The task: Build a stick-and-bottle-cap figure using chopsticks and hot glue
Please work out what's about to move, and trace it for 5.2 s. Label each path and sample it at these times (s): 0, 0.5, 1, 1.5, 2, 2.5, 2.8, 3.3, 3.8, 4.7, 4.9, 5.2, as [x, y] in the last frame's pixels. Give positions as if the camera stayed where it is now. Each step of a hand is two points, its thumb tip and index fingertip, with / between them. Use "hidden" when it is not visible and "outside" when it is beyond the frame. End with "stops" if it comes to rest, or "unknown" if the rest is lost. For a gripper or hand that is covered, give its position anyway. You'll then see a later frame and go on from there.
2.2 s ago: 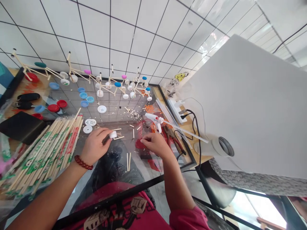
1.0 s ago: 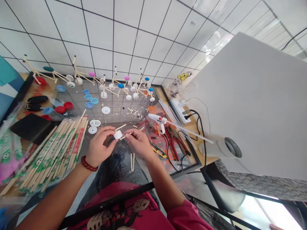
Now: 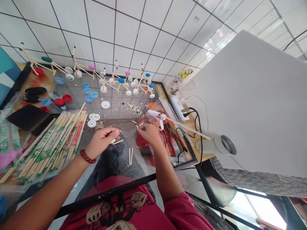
short wooden stick piece: [138, 127] [122, 135] [121, 139] [121, 140] [121, 140] [121, 140] [120, 140] [120, 133] stops
left hand: [122, 132]/[121, 133] [121, 134]/[122, 136] [120, 135]/[122, 139] [121, 136]/[123, 139] [121, 136]/[122, 139] [121, 136]/[122, 137] [121, 136]/[121, 137] [121, 131]/[119, 130] stops
right hand: [139, 131]/[139, 134] [118, 136]/[123, 138] [117, 141]/[123, 142] [119, 142]/[123, 143] [120, 142]/[123, 143] [120, 142]/[123, 143] [117, 142]/[123, 143] [119, 136]/[122, 138] [120, 137]/[122, 139] [116, 139]/[119, 137] [115, 137]/[119, 137] [118, 135]/[121, 136]

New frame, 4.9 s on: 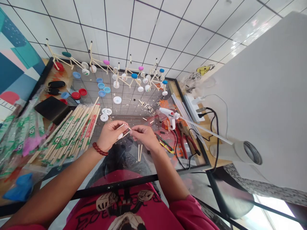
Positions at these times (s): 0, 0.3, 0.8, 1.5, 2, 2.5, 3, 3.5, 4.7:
white bottle-cap wheel with stick fork: [121, 135] [122, 135] [126, 136] [129, 133] [128, 121] [132, 122] [132, 122] [132, 123] [135, 122]
short wooden stick piece: [130, 128] [132, 128] [131, 126] [127, 125] [129, 112] [131, 113] [132, 114] stops
left hand: [131, 126]/[128, 127] [131, 127]/[130, 126] [132, 126]/[129, 125] [126, 127]/[127, 126] [127, 113]/[130, 113] [134, 114]/[132, 113] [132, 115]/[132, 115] [132, 115]/[132, 116] [135, 115]/[131, 116]
right hand: [126, 132]/[130, 133] [128, 130]/[132, 131] [129, 128]/[133, 130] [130, 128]/[130, 129] [131, 119]/[132, 120] [133, 119]/[133, 115] [133, 117]/[133, 117] [133, 117]/[133, 117] [137, 114]/[136, 115]

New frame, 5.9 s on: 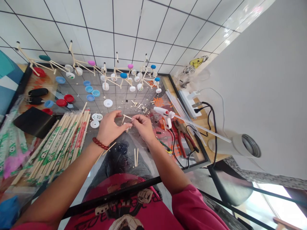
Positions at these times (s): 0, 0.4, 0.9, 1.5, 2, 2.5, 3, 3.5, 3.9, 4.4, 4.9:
left hand: [130, 124]/[123, 113] [125, 125]/[126, 114] [121, 127]/[123, 117] [125, 127]/[126, 118] stops
right hand: [130, 119]/[132, 121] [135, 116]/[135, 119] [135, 123]/[134, 123] [135, 125]/[130, 124] stops

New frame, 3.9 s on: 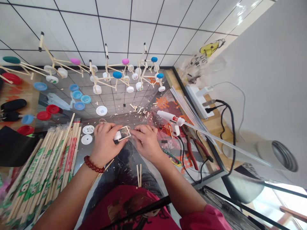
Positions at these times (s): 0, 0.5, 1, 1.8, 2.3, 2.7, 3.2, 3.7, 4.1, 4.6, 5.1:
white hot glue gun: [171, 119] [171, 119] [171, 119] [170, 119] [169, 117] [147, 129] [147, 129] stops
right hand: [135, 136]/[128, 135] [133, 135]/[128, 135] [133, 135]/[128, 135] [174, 133]/[177, 128] [162, 123]/[161, 117] [144, 136]/[138, 130] [145, 135]/[141, 129] [144, 135]/[140, 132] [144, 135]/[139, 129] [144, 135]/[139, 129] [144, 136]/[141, 131]

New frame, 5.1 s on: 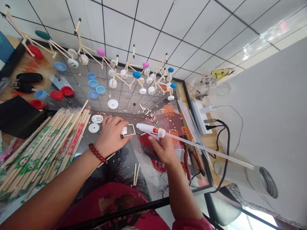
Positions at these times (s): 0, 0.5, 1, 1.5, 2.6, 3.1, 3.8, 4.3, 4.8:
white hot glue gun: [151, 130] [152, 131] [152, 131] [151, 132] [158, 135] [160, 135] [161, 133] [156, 136] [155, 138]
right hand: [148, 136]/[146, 131] [150, 137]/[149, 133] [149, 137]/[148, 132] [148, 137]/[147, 132] [156, 140]/[153, 136] [156, 141]/[155, 136] [158, 139]/[155, 133] [155, 142]/[152, 137] [154, 144]/[150, 137]

